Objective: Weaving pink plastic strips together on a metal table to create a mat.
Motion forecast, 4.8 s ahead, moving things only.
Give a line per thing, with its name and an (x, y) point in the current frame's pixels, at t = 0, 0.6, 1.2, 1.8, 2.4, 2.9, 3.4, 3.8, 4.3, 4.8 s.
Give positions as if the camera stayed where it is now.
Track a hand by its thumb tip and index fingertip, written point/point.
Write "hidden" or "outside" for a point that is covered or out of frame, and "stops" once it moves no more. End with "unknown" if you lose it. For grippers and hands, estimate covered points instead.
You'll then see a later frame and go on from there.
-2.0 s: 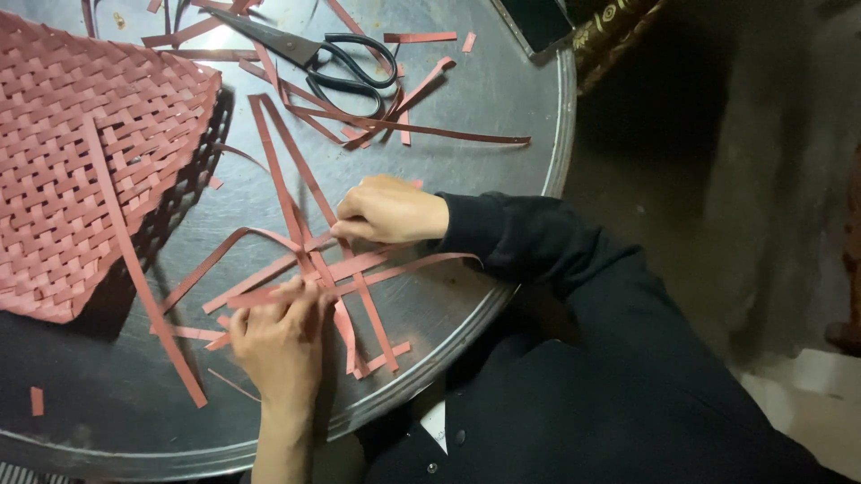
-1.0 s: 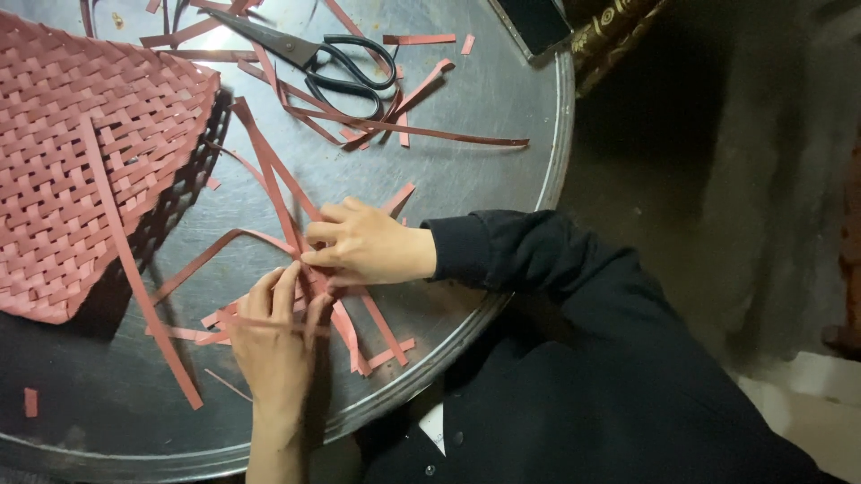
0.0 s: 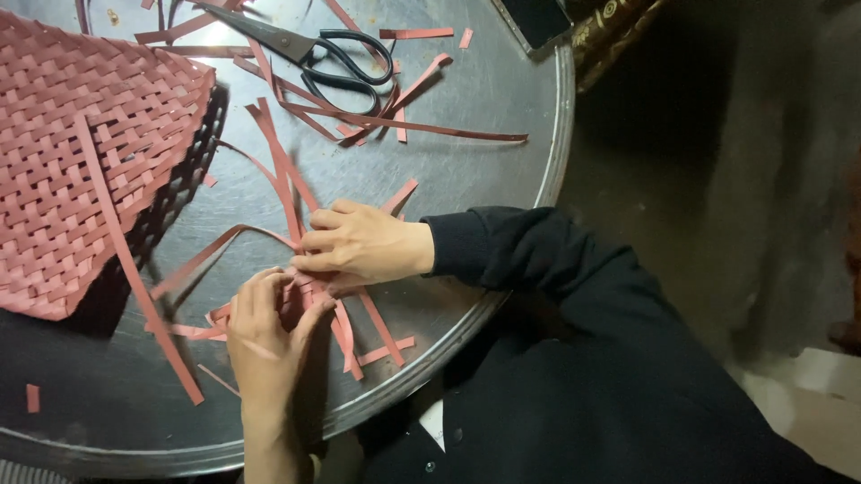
partly woven bunch of pink strips: (319, 278) (328, 286) (376, 303) (380, 316) (380, 314) (379, 304) (374, 289) (357, 293) (348, 295) (337, 298)
left hand: (330, 298)/(289, 278) (343, 319)/(324, 305) (377, 334)/(349, 309) (353, 335)/(339, 328) (372, 326)/(351, 309) (318, 340)/(310, 319) (233, 389)/(232, 369) (253, 345)/(232, 317) (331, 298)/(328, 281) (323, 292)/(315, 287)
right hand: (318, 293)/(300, 262) (338, 269)/(336, 268) (398, 327)/(383, 291) (398, 344)/(374, 306) (406, 348)/(373, 302) (402, 332)/(377, 297) (398, 319)/(367, 282) (367, 295)/(358, 284) (360, 299)/(335, 283) (360, 300)/(324, 285)

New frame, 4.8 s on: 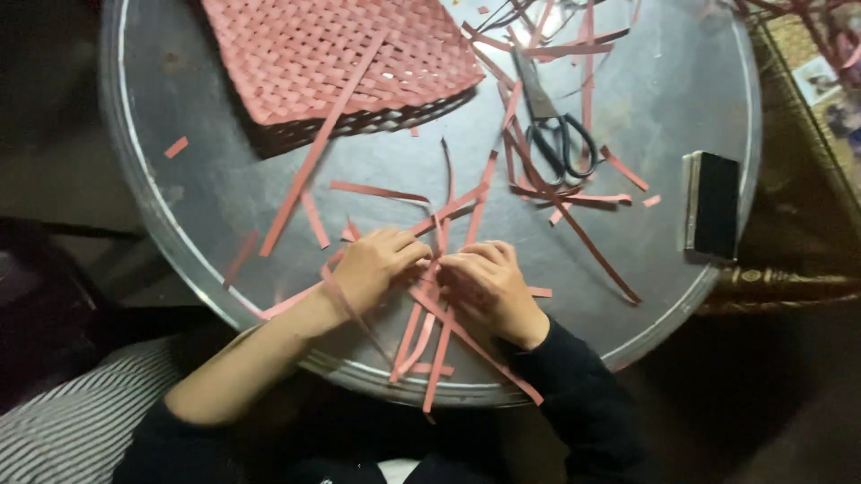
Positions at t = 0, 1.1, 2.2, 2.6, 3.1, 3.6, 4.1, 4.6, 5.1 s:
partly woven bunch of pink strips: (433, 280) (444, 274) (447, 278) (451, 277) (461, 272) (459, 280) (455, 275) (441, 275) (443, 270)
long pink plastic strip: (565, 215) (565, 215) (554, 213) (661, 174) (433, 184) (532, 151) (627, 126) (644, 127) (644, 127)
left hand: (428, 266)/(425, 258) (429, 272)/(439, 240) (427, 278)/(444, 255) (431, 273)/(446, 258) (441, 266)/(452, 257) (431, 272)/(463, 262) (433, 269)/(458, 254) (424, 275)/(442, 268) (421, 273)/(438, 268)
right hand: (446, 296)/(438, 262) (440, 291)/(455, 259) (579, 240)/(578, 237) (666, 215)/(661, 204) (475, 209)/(473, 203) (577, 162)/(562, 153) (639, 160)/(641, 154) (484, 186)/(469, 183) (466, 205)/(444, 212)

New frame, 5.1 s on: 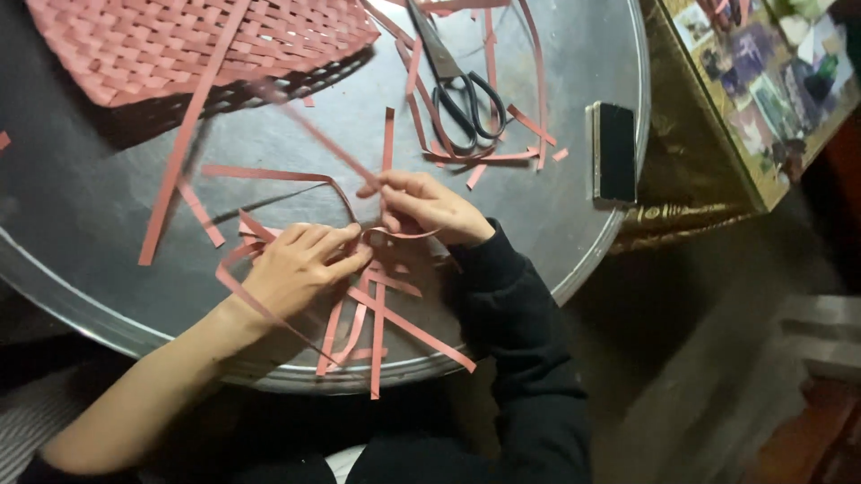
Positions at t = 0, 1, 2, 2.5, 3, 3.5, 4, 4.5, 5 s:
left hand: (346, 264)/(364, 256) (353, 266)/(371, 252) (356, 255)/(364, 235) (358, 256)/(360, 239) (352, 251)/(372, 240) (365, 263)/(372, 245) (361, 260)/(369, 237) (359, 269)/(363, 244) (358, 267)/(371, 239)
right hand: (384, 186)/(361, 197) (401, 253)/(406, 245) (402, 272)/(398, 237) (396, 270)/(393, 241) (395, 280)/(407, 237) (394, 282)/(403, 240) (393, 281)/(376, 221) (379, 288)/(366, 224) (378, 285)/(374, 210)

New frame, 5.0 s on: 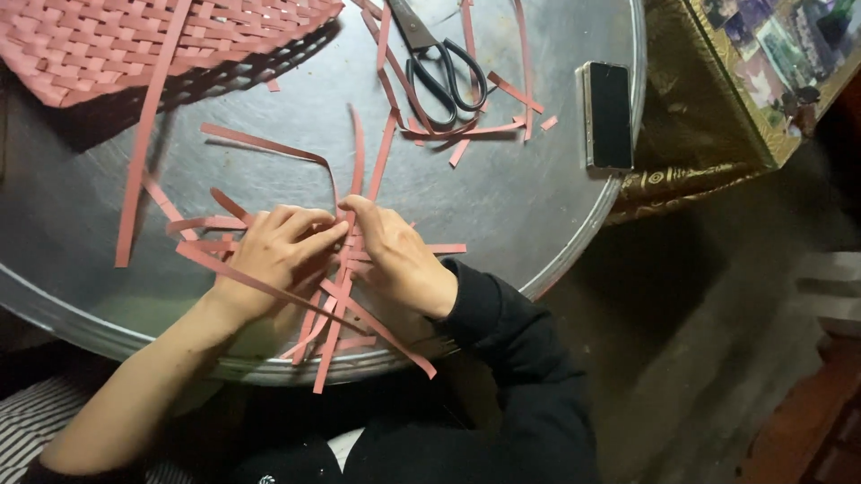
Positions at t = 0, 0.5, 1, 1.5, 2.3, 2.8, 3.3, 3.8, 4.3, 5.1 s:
left hand: (333, 262)/(343, 233) (334, 261)/(344, 233) (334, 259)/(342, 231) (338, 260)/(346, 231) (336, 254)/(339, 229) (333, 265)/(318, 257) (323, 256)/(326, 247) (316, 269)/(326, 247) (315, 268)/(327, 248) (316, 269)/(335, 262)
right hand: (357, 278)/(342, 202) (356, 268)/(349, 198) (347, 264)/(343, 200) (360, 283)/(351, 215) (357, 284)/(346, 219) (364, 280)/(344, 226) (360, 283)/(345, 229) (363, 282)/(347, 231) (354, 281)/(344, 228) (368, 264)/(377, 265)

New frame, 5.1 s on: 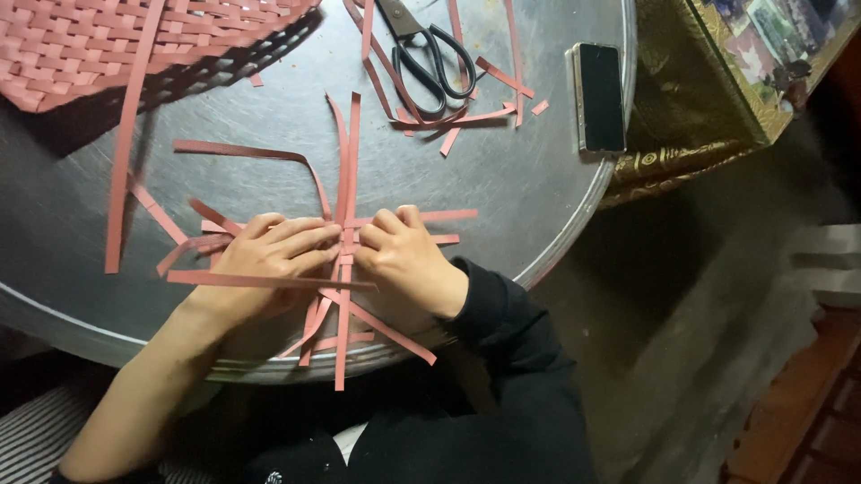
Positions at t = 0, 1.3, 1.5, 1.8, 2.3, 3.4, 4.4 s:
partly woven bunch of pink strips: (343, 239) (344, 236) (344, 236) (344, 238) (342, 238) (328, 245) (326, 243)
pink plastic strip: hidden hidden (465, 146) (447, 154) stops
left hand: (309, 267)/(328, 258) (310, 264)/(330, 257) (318, 261)/(329, 256) (322, 263)/(331, 258) (321, 266)/(334, 255) (312, 259)/(321, 231) (309, 253)/(316, 238)
right hand: (362, 259)/(371, 260) (567, 240)/(560, 235) (514, 181)/(505, 178) (379, 242)/(374, 222) (351, 263)/(346, 224) (345, 276)/(323, 211) (339, 282)/(309, 213)

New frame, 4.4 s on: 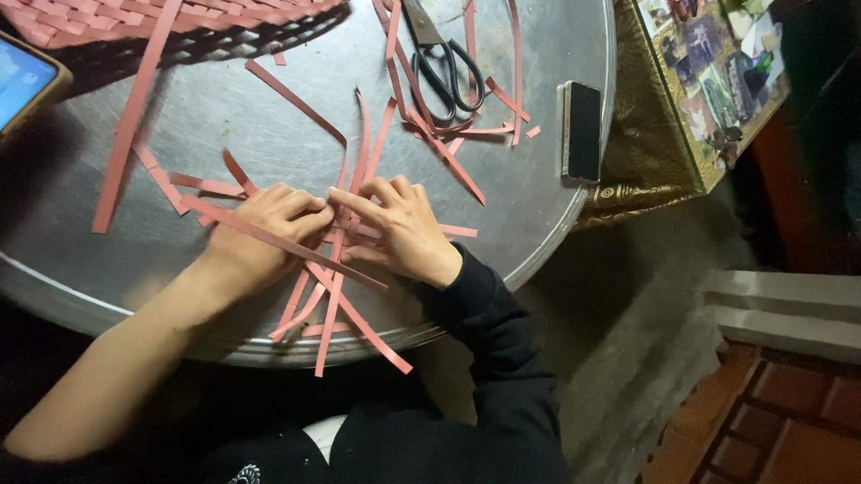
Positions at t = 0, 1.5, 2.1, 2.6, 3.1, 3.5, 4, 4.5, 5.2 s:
left hand: (317, 233)/(326, 219) (325, 233)/(337, 225) (328, 234)/(346, 222) (331, 234)/(350, 222) (336, 233)/(351, 223) (334, 234)/(351, 226) (329, 226)/(346, 210) (330, 221)/(348, 209) (333, 228)/(332, 210)
right hand: (347, 264)/(331, 192) (389, 178)/(387, 154) (389, 129)/(388, 113) (364, 189)/(371, 173) (359, 206)/(352, 198) (363, 221)/(352, 209) (360, 222)/(358, 213) (352, 221)/(359, 218) (342, 215)/(351, 198)

